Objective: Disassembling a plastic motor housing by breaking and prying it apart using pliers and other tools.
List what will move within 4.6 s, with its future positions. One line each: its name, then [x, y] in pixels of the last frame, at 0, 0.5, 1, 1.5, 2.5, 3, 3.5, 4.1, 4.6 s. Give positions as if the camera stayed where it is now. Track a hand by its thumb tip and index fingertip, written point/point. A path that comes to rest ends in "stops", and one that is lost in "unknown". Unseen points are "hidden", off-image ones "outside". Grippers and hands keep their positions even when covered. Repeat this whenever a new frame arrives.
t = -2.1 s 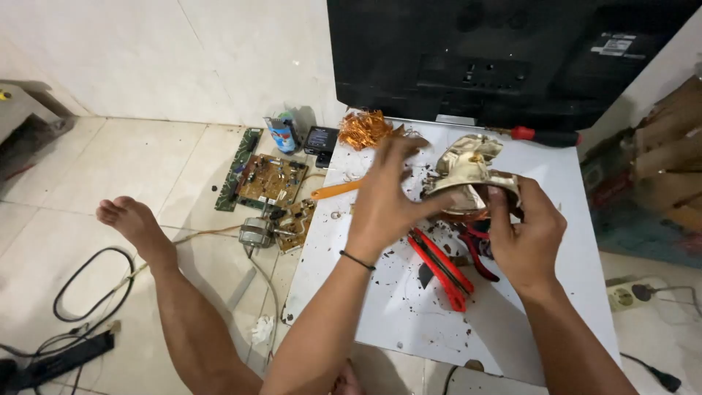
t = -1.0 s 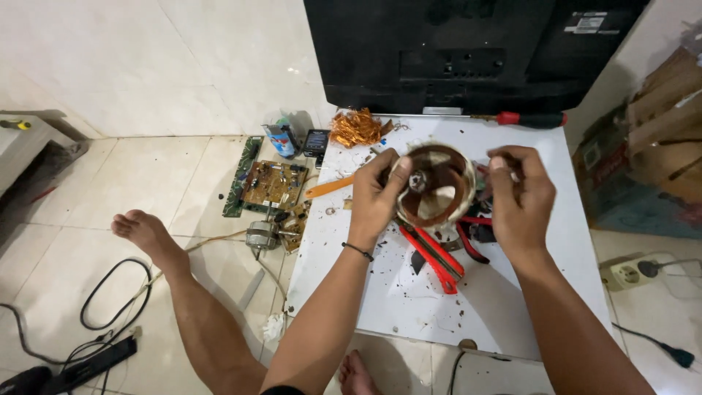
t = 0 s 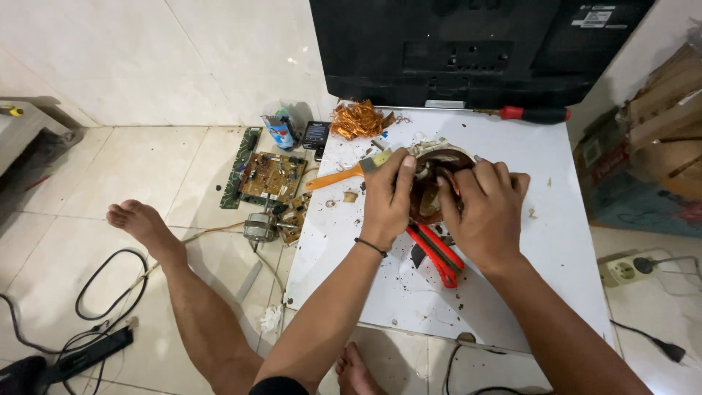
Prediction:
cream plastic motor housing with copper coil: [439, 178] [441, 181] [440, 174] [431, 170] [429, 171] [425, 170] [423, 163] [420, 154] [423, 161]
left hand: [408, 155]/[419, 176] [433, 169]/[437, 164] [412, 166]/[413, 176] [404, 181]/[404, 192] [437, 189]/[399, 123] [430, 195]/[407, 133] [431, 194]/[421, 134] [412, 158]/[441, 143] [408, 165]/[444, 146]
right hand: [443, 177]/[455, 187] [438, 184]/[446, 189] [451, 169]/[464, 181] [449, 179]/[460, 178] [462, 173]/[463, 159] [470, 169]/[468, 150] [448, 183]/[454, 156] [442, 183]/[459, 167] [452, 183]/[457, 176]

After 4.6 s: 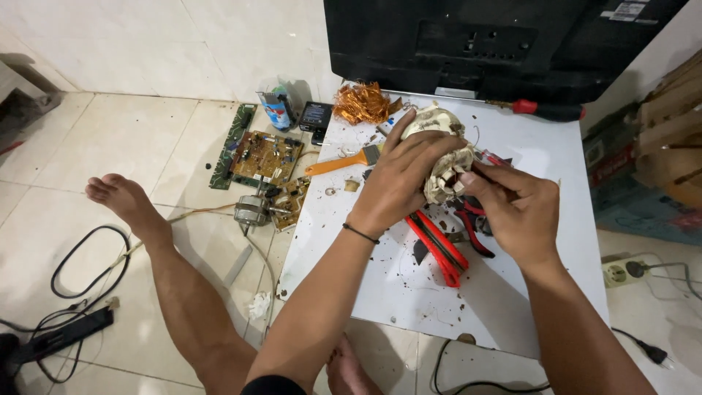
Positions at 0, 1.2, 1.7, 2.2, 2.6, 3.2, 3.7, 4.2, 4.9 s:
cream plastic motor housing with copper coil: [439, 151] [395, 133] [400, 132] [406, 138] [400, 142] [405, 141] [409, 144] [417, 150] [429, 162]
red and black needle-nose pliers: [472, 223] hidden [473, 215] [507, 187] [479, 189] [481, 189] [473, 181] [474, 177] [484, 183]
left hand: [422, 155]/[467, 137] [412, 139]/[387, 96] [415, 139]/[391, 97] [418, 157]/[399, 101] [413, 158]/[394, 109] [414, 162]/[395, 107] [394, 166]/[403, 106] [393, 160]/[419, 110] [398, 168]/[428, 119]
right hand: [467, 178]/[473, 170] [428, 231]/[437, 221] [464, 232]/[489, 211] [529, 194]/[514, 189] [517, 176]/[515, 186] [491, 194]/[474, 206] [471, 196]/[486, 200] [482, 190]/[502, 196] [487, 198]/[499, 197]

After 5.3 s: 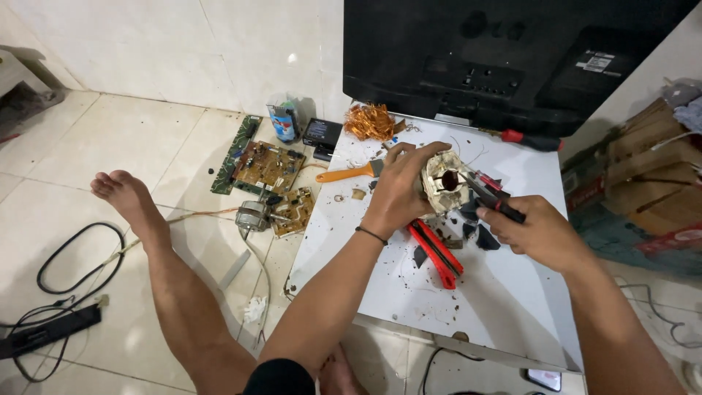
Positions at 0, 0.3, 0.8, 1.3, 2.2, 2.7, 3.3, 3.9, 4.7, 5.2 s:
cream plastic motor housing with copper coil: [443, 182] [446, 191] [444, 187] [445, 189] [451, 204] [461, 212] [458, 211] [457, 207] stops
red and black needle-nose pliers: [490, 197] [507, 200] [498, 205] [495, 190] [502, 199] [511, 210] [496, 213] [503, 201] [494, 194] [496, 199]
left hand: [441, 203]/[446, 146] [447, 205]/[448, 150] [448, 203]/[445, 146] [443, 209]/[449, 149] [453, 222]/[460, 164] [462, 228]/[474, 177] [468, 246]/[464, 169] [456, 227]/[466, 162] [467, 221]/[456, 157] [464, 225]/[460, 162]
right hand: [484, 214]/[499, 237] [502, 215]/[517, 234] [496, 222]/[500, 229] [506, 205]/[513, 180] [497, 215]/[513, 225] [509, 229]/[531, 238] [487, 228]/[507, 245] [523, 215]/[526, 197] [520, 198]/[529, 193] [506, 210]/[502, 206]

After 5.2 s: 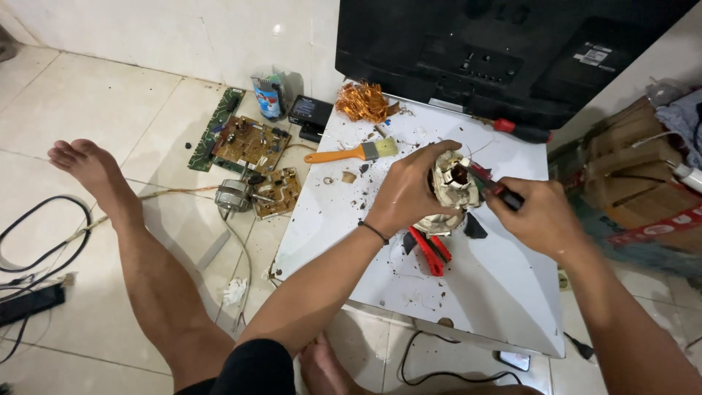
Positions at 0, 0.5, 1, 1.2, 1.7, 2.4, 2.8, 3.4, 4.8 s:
cream plastic motor housing with copper coil: [452, 190] [457, 191] [430, 168] [401, 160] [414, 163] [435, 169] [440, 175] [439, 173] [447, 172]
red and black needle-nose pliers: [495, 188] [496, 188] [497, 218] [495, 223] [492, 234] [488, 249] stops
orange-handled combination pliers: hidden hidden [108, 379] [108, 379] [108, 379] outside outside outside [486, 188]
left hand: [456, 212]/[457, 146] [476, 221]/[463, 143] [433, 186]/[422, 129] [410, 178]/[387, 125] unknown
right hand: [497, 199]/[493, 194] [480, 202]/[485, 218] [502, 226]/[509, 226] unknown

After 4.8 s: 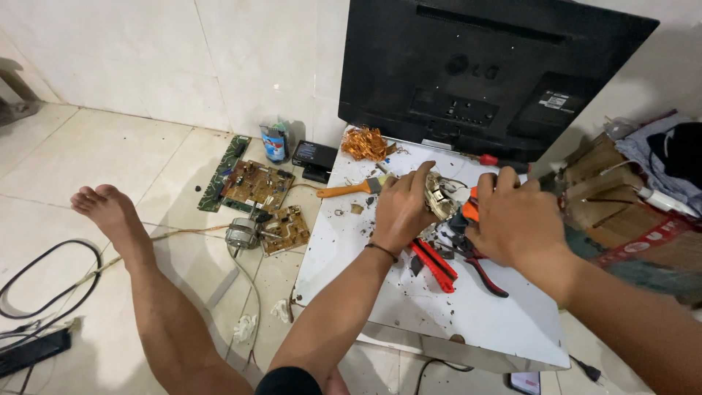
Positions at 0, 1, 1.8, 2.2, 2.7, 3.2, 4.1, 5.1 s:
cream plastic motor housing with copper coil: [438, 196] [436, 200] [435, 209] [434, 199] [442, 201] [439, 201] [452, 216] [422, 187]
orange-handled combination pliers: [472, 204] [484, 203] [488, 212] [484, 197] [484, 195] [508, 198] [530, 246] [501, 239]
left hand: [433, 217]/[431, 160] [434, 206]/[429, 155] [428, 225]/[427, 159] [432, 208]/[428, 158] [433, 212]/[436, 165] [438, 220]/[441, 169] [450, 233]/[458, 201] [434, 205]/[417, 172]
right hand: [475, 223]/[500, 189] [494, 221]/[500, 202] [489, 230]/[491, 228] [505, 212]/[506, 181] [514, 195]/[519, 192] [541, 219]/[549, 208] [546, 273]/[533, 254] [504, 266]/[503, 261]

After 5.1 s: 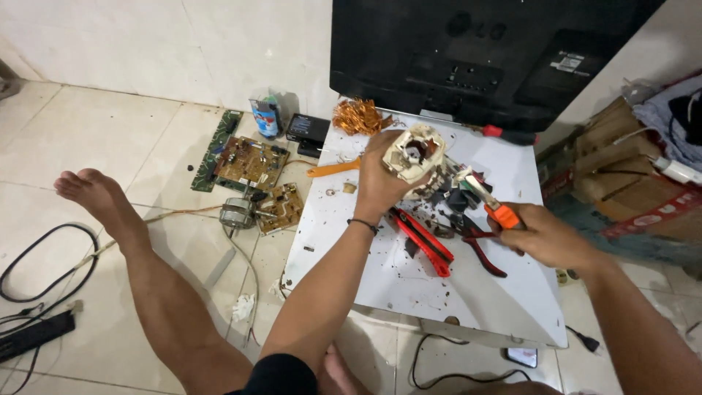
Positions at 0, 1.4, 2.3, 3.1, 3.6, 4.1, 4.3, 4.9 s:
cream plastic motor housing with copper coil: [416, 157] [431, 163] [433, 165] [412, 149] [397, 143] [383, 137] [386, 139] [400, 140]
orange-handled combination pliers: [499, 212] [503, 215] [491, 232] [448, 211] [438, 190] [486, 226] [488, 228] [489, 218]
left hand: [429, 176]/[411, 140] [427, 170]/[442, 152] [433, 161]/[448, 150] [422, 146]/[403, 131] [418, 157]/[389, 140] [399, 147]/[371, 127] [404, 151]/[373, 127] [419, 151]/[395, 119]
right hand: [502, 238]/[502, 232] [519, 239]/[511, 246] [509, 258]/[498, 261] [446, 227]/[450, 232] [434, 208]/[439, 208] [488, 244]/[497, 249] [494, 249]/[503, 259] [501, 243]/[486, 246]

